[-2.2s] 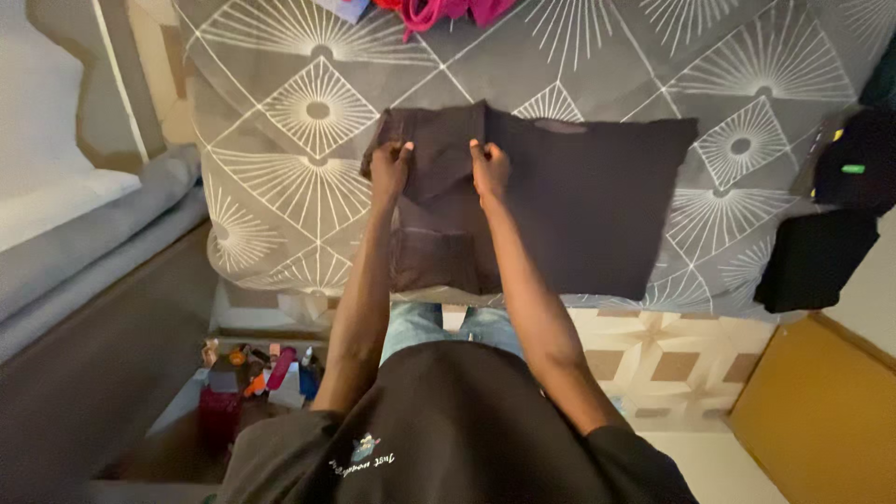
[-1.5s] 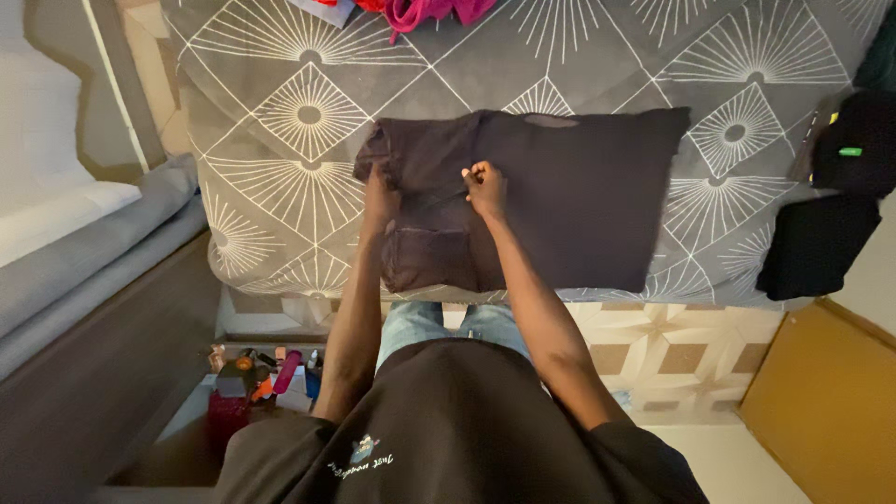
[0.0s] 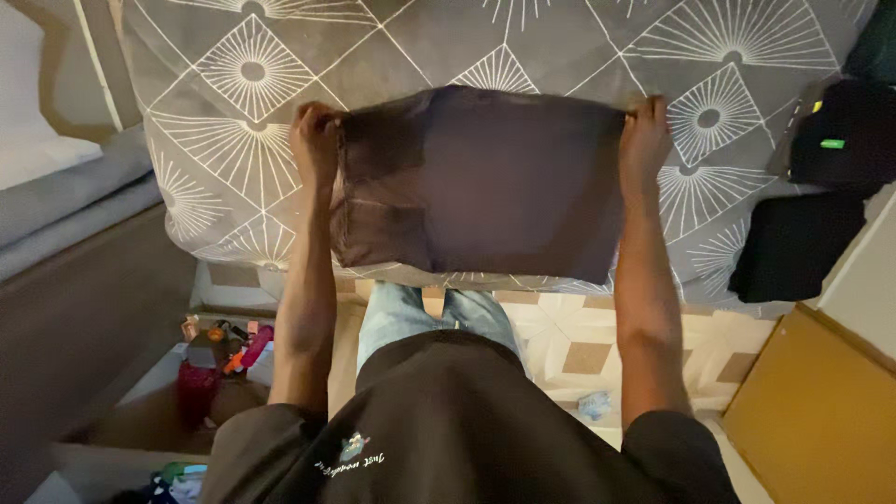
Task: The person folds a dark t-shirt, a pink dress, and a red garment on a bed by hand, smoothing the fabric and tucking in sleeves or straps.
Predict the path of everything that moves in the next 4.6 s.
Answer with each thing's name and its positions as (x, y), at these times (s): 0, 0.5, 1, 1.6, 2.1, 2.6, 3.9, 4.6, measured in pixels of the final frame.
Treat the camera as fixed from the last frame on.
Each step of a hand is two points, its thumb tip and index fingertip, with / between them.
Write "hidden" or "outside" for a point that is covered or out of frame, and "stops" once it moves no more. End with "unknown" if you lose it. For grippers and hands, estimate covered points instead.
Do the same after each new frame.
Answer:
dark t-shirt with white lettering: (479, 182) (486, 205) (485, 199) (479, 200) (481, 206) stops
left hand: (332, 123)/(333, 115) (338, 179)/(334, 168) (343, 168)/(333, 166) (340, 170)/(325, 166) (343, 161)/(340, 163) (351, 156)/(341, 153) (370, 284)/(388, 256) (334, 241)/(341, 238)
right hand: (625, 117)/(637, 101) (626, 195)/(631, 184) (634, 178)/(631, 183) (633, 187)/(627, 186) (657, 153)/(660, 167) (596, 165)/(625, 154) (512, 291)/(521, 266) (609, 285)/(607, 273)

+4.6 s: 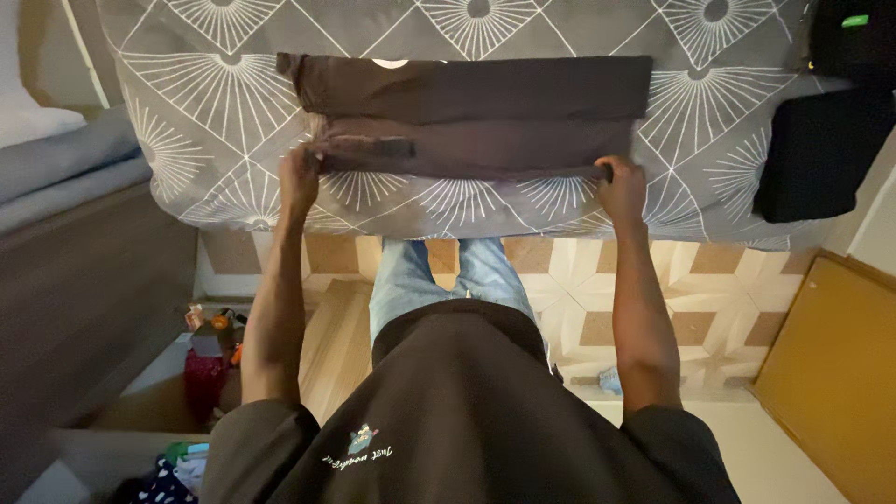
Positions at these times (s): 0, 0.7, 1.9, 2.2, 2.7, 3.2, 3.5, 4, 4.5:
dark t-shirt with white lettering: (469, 118) (463, 104) (470, 100) (470, 100) (483, 105) (465, 82) (404, 84) (368, 93) (373, 89)
left hand: (313, 152)/(320, 152) (299, 101)/(296, 105) (428, 114)/(414, 79) (427, 111)/(413, 76) (504, 126)/(493, 86) (501, 92)/(502, 67) (362, 101)/(401, 77) (271, 130)/(305, 116) (369, 103)/(361, 67)
right hand: (604, 177)/(600, 162) (622, 116)/(628, 118) (526, 124)/(556, 90) (624, 108)/(662, 99) (631, 89)/(633, 106) (547, 83)/(553, 94) (397, 91)/(411, 93) (292, 105)/(312, 89) (381, 97)/(390, 60)

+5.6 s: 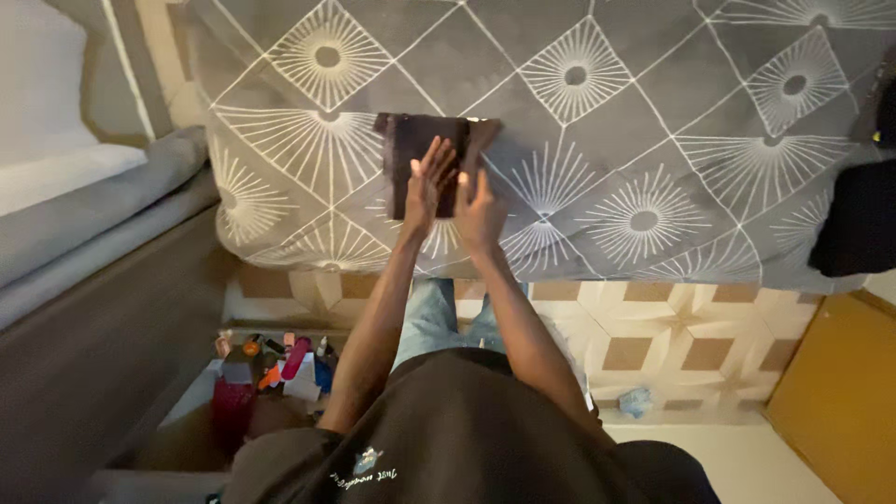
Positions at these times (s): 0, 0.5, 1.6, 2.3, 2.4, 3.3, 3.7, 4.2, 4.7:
dark t-shirt with white lettering: (437, 165) (403, 164) (413, 178) (432, 187) (438, 194) (640, 299) (742, 327) (819, 291) (876, 205)
left hand: (416, 164)/(432, 139) (378, 164)/(385, 158) (405, 144)/(404, 105) (405, 197)/(401, 179) (402, 207)/(414, 196) (605, 272)/(609, 268) (748, 312)/(726, 292) (827, 256)/(799, 243) (878, 175)/(850, 172)
right hand: (463, 175)/(476, 163) (396, 183)/(408, 151) (421, 211)/(459, 194) (480, 187)/(483, 181) (501, 189)/(510, 172) (700, 345)/(685, 304) (790, 367)/(772, 331) (873, 331)/(852, 299) outside

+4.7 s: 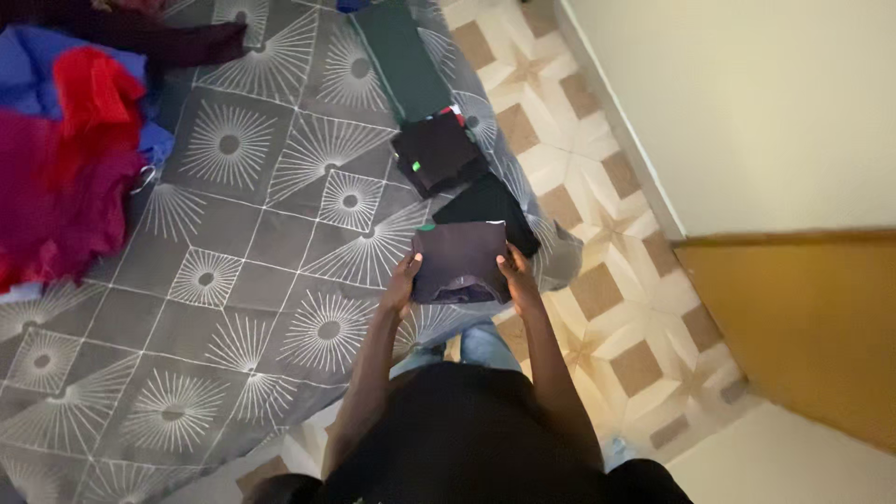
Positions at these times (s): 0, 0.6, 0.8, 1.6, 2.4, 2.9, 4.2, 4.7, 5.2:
dark t-shirt with white lettering: (459, 260) (457, 184) (457, 170) (453, 151) (416, 136) stops
pink ribbed dress: (63, 203) (63, 203) (63, 203) (63, 203) (63, 203) (63, 203) (63, 203) (63, 203) outside
left hand: (418, 255)/(429, 251) (421, 201)/(415, 199) (427, 188)/(429, 197) (462, 199)/(448, 173) (376, 283)/(360, 266) (262, 425)/(258, 413) (193, 406)/(196, 396) (93, 370)/(91, 356) (91, 364)/(92, 351)
right hand: (500, 258)/(500, 244) (492, 171)/(495, 165) (491, 153)/(492, 150) (457, 166)/(463, 136) (387, 264)/(384, 255) (270, 405)/(270, 399) (164, 389)/(190, 390) (69, 356)/(71, 351) outside

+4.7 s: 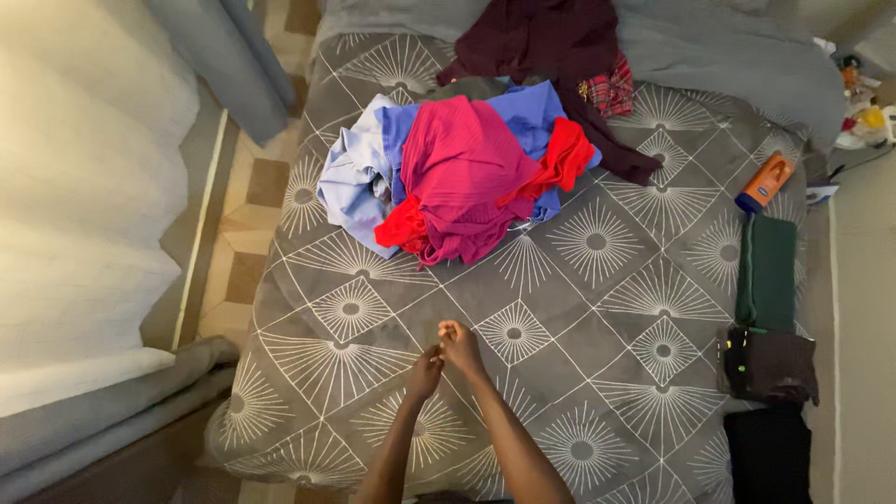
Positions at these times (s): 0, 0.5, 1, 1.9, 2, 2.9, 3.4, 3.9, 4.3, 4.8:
pink ribbed dress: (462, 175) (463, 170) (476, 190) (521, 404) (520, 418) (569, 386) (524, 396) (515, 423) (551, 463) (646, 435)
left hand: (445, 353)/(445, 339) (444, 347)/(446, 335) (434, 355)/(436, 346) (494, 385)/(504, 388) (517, 401)/(530, 406) (513, 440)/(520, 428) (457, 432)/(457, 421) outside/(590, 503) outside/(539, 483) (449, 423)/(460, 403)
right hand: (442, 331)/(439, 325) (423, 213)/(423, 217) (534, 269)/(525, 255) outside outside (744, 502)/(716, 461) (636, 443)/(629, 427) outside/(586, 489) outside outside

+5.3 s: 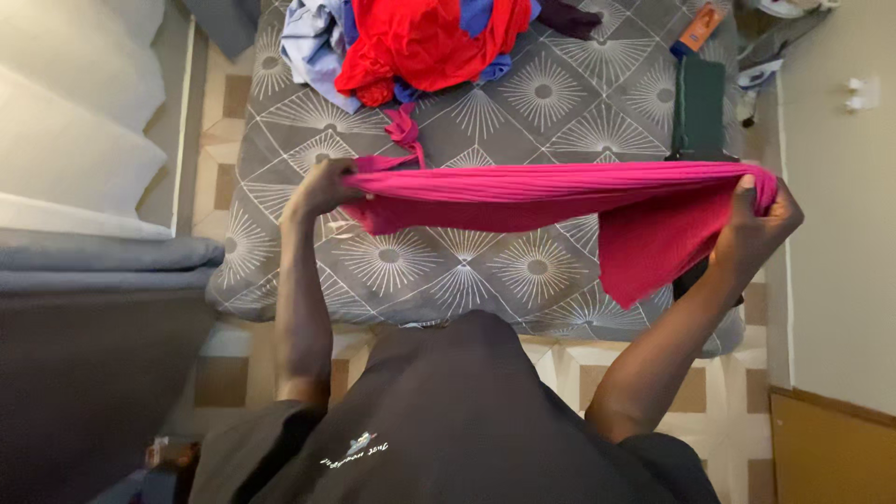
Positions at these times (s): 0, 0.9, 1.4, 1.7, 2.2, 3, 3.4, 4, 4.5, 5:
pink ribbed dress: (553, 199) (545, 198) (409, 210) (402, 245) (455, 181) (443, 231) (432, 247) (431, 252) (461, 239) (466, 225)
left hand: (361, 192)/(354, 172) (289, 167)/(297, 164) (179, 160)/(178, 152) (147, 160)/(145, 147) (183, 143)/(188, 127) (303, 257)/(303, 268) (378, 270)/(363, 265) (479, 238)/(468, 225) (559, 227)/(553, 209) (578, 220)/(582, 217)
right hand: (745, 175)/(740, 185) (807, 204)/(809, 218) (800, 214)/(796, 218) (792, 211)/(783, 218) (674, 191)/(673, 193) (531, 308)/(536, 303) (552, 313)/(554, 316) (574, 252)/(572, 270) (610, 312)/(614, 328) (596, 302)/(583, 312)

